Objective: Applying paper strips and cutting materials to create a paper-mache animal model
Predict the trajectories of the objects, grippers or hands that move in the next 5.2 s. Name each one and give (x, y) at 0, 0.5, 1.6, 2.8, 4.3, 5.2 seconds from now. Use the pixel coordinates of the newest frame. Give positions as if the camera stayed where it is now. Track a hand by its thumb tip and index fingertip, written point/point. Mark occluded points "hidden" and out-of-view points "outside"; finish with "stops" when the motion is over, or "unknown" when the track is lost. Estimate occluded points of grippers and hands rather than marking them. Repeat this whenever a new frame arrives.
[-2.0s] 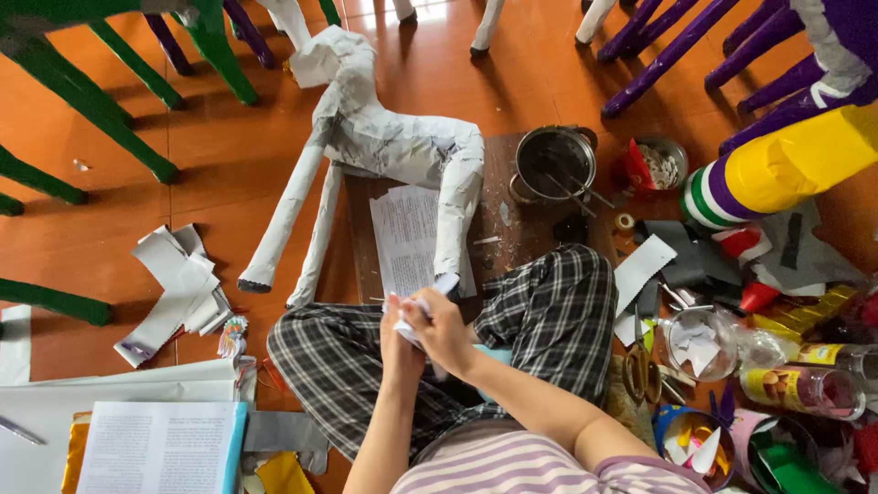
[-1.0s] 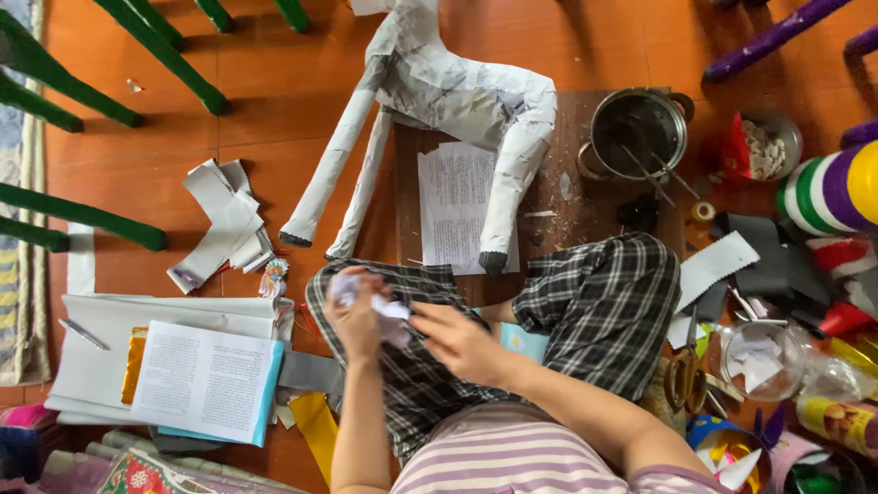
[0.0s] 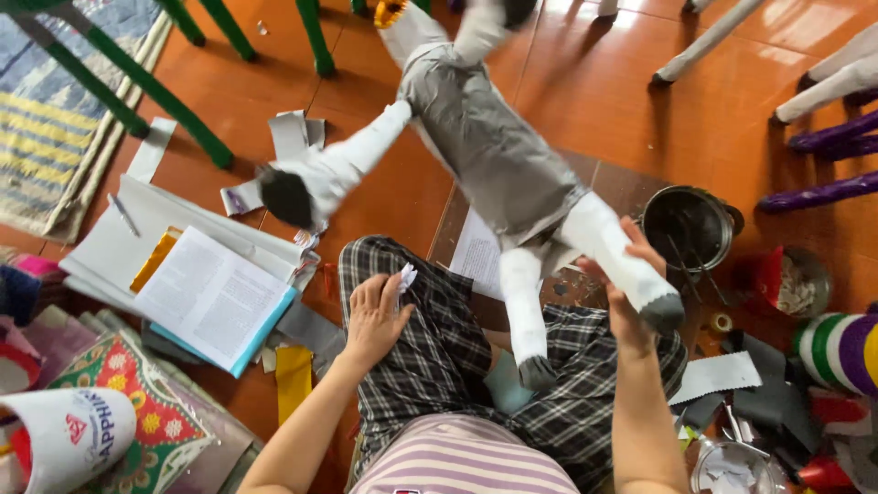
white paper-mache horse: (494, 154) (464, 195) (485, 197) (479, 197) (471, 185) (450, 192)
crumpled paper wad: (406, 279) (456, 253) hidden hidden hidden hidden
left hand: (411, 307)/(398, 277) (446, 268)/(453, 243) (506, 261)/(508, 261) (504, 276)/(503, 271) (510, 253)/(541, 218) (508, 282)/(518, 244)
right hand: (615, 299)/(633, 254) (586, 324)/(588, 281) (575, 319)/(583, 280) (573, 316)/(579, 274) (588, 315)/(589, 277) (571, 311)/(574, 278)

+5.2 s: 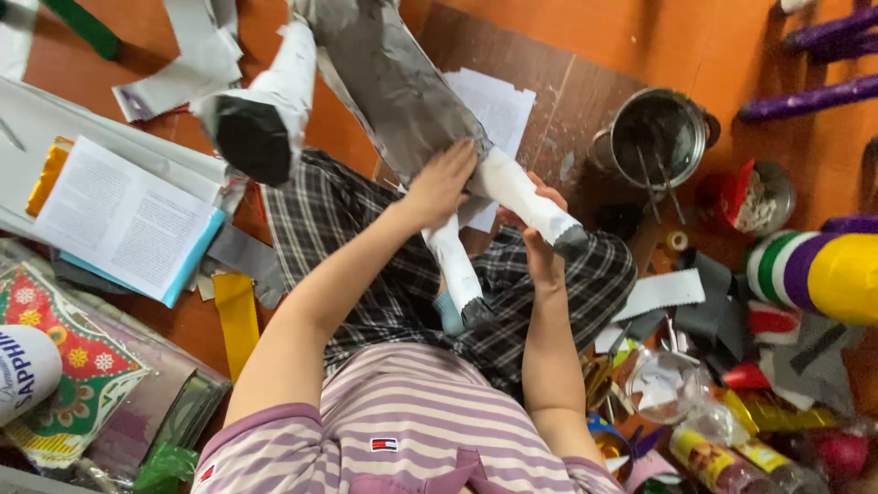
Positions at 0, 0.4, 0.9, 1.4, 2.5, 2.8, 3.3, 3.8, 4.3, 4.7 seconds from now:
white paper-mache horse: (391, 89) (399, 97) (460, 131) (463, 132) (459, 138) (455, 135) (452, 121) (454, 113) outside (327, 9)
left hand: (466, 199)/(477, 156) (353, 130)/(357, 119) (365, 170)/(345, 128) (248, 18)/(239, 32) (260, 83)/(264, 80) (340, 203)/(330, 170) (335, 161)/(317, 120) (378, 208)/(351, 146) (264, 233)/(268, 232) (325, 256)/(307, 252)
right hand: (525, 233)/(534, 195) (523, 247)/(539, 196) (644, 208)/(639, 167) (629, 221)/(636, 175) (627, 228)/(635, 181) (632, 225)/(638, 179) (627, 222)/(628, 175) (622, 218)/(636, 171) (283, 147)/(305, 101) (251, 151)/(226, 114)

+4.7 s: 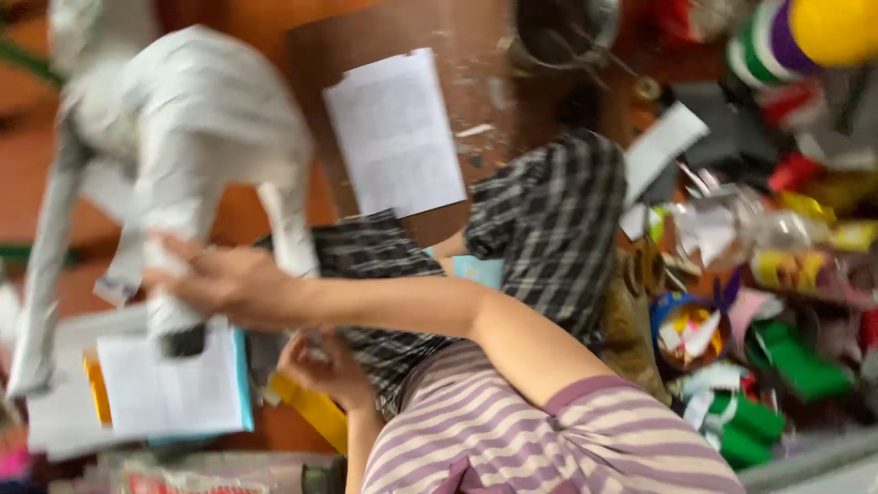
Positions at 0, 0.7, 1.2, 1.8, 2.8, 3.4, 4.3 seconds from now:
white paper-mache horse: (185, 117) (181, 155) stops
short white paper strip: hidden (661, 220) (661, 220) (662, 220) (440, 179) (418, 168) (419, 161)
wooden glue stick: hidden (598, 62) (598, 62) (598, 62) (565, 37) (544, 66) (434, 193)
brass-handled scissors: hidden (675, 262) (685, 278) hidden hidden hidden hidden
lime green utility knife: hidden (690, 225) (676, 233) hidden (673, 242) stops
left hand: (322, 329)/(303, 338) (425, 240)/(429, 232) (450, 237)/(448, 224) (446, 239)/(445, 227) (432, 176)/(431, 174) (422, 182)/(404, 161) (427, 187)/(424, 176)
right hand: (200, 288)/(152, 278) (567, 168)/(566, 160) (657, 257)/(681, 236) (655, 229)/(661, 235) (565, 43)/(570, 64) (549, 108)/(537, 101) (475, 227)/(459, 210)

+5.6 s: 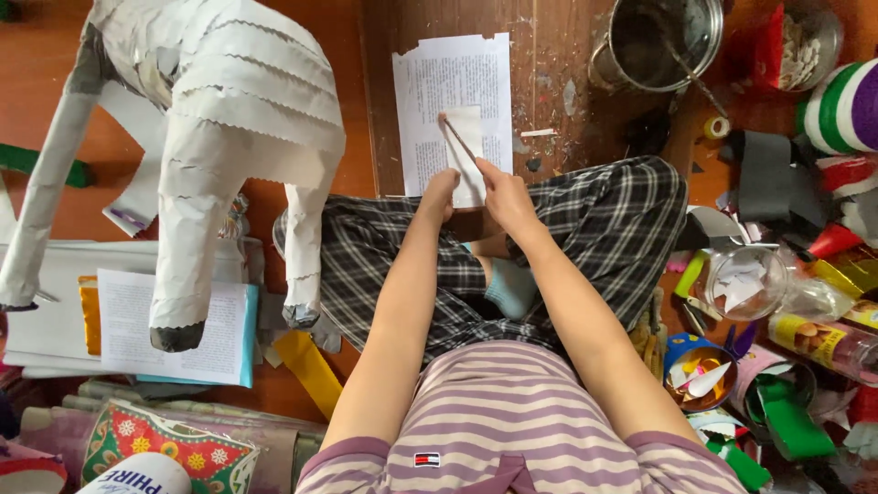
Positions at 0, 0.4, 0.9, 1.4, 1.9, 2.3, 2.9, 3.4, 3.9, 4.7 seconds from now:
white paper-mache horse: (226, 82) (226, 82) (226, 82) (226, 82) (226, 82) (199, 69) outside outside outside outside
short white paper strip: (464, 154) (473, 155) (470, 154) (474, 126) (497, 194) (527, 255) (526, 324) (536, 361) (499, 99) (505, 25)
wooden glue stick: (462, 145) (496, 148) (493, 146) (677, 50) (707, 83) stops
left hand: (459, 175)/(454, 176) (461, 177)/(454, 178) (456, 180)/(452, 180) (469, 151)/(480, 148) (430, 178)/(399, 130) (216, 263)/(122, 188) (60, 60)/outside (487, 162)/(432, 108) (452, 163)/(378, 105) (467, 5)/outside
right hand: (489, 184)/(473, 163) (520, 199)/(507, 169) (520, 203)/(507, 167) (673, 110)/(678, 64) (515, 220)/(515, 218) (550, 235)/(543, 236) (542, 323)/(538, 319) (559, 345)/(552, 340) outside outside

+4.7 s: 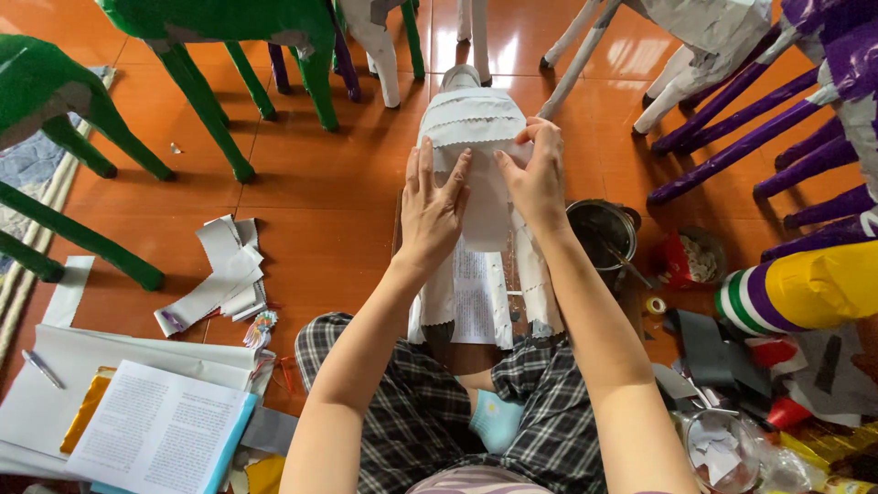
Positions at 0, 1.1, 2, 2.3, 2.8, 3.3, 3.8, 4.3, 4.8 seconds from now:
white paper-mache horse: (473, 130) (478, 142) (467, 161) (463, 163) (450, 116) (438, 121) (452, 139) stops
short white paper strip: (486, 199) (494, 206) (485, 215) (469, 206) (467, 148) (450, 151) (462, 177) stops
left hand: (465, 188)/(471, 154) (482, 218)/(460, 151) (515, 211)/(530, 162) (461, 244)/(412, 208) (434, 217)/(434, 214) (431, 233)/(434, 232) (436, 250)/(436, 242) stops
right hand: (496, 154)/(520, 145) (519, 210)/(541, 147) (480, 243)/(485, 228) (474, 222)/(485, 211) (467, 169)/(476, 177) (449, 168)/(455, 161) (468, 184)/(460, 170) (447, 187)/(447, 191) (486, 198)/(469, 205)

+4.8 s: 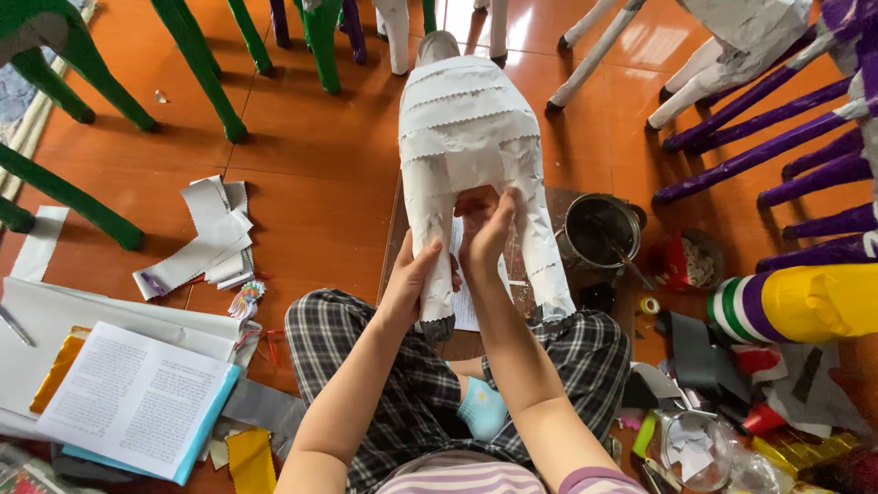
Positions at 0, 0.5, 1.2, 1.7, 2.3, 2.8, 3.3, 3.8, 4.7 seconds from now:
white paper-mache horse: (466, 117) (466, 111) (470, 120) (474, 145) (450, 170) (497, 207) (498, 213) (492, 200) (499, 143)
short white paper strip: (473, 167) (466, 159) (473, 170) (491, 200) hidden hidden hidden hidden hidden
left hand: (441, 240)/(438, 227) (434, 234)/(434, 227) (415, 253)/(399, 242) (418, 269)/(416, 244) (368, 258)/(342, 238) (374, 255)/(361, 248) (374, 252)/(363, 245) (372, 265)/(358, 253) (380, 252)/(362, 245)
right hand: (496, 186)/(476, 192) (454, 190)/(467, 194) (464, 273)/(438, 257) (432, 390)/(448, 299) (485, 271)/(491, 275) (492, 272)/(501, 264) (490, 277)/(503, 254) (511, 259)/(516, 245) (513, 268)/(514, 247)

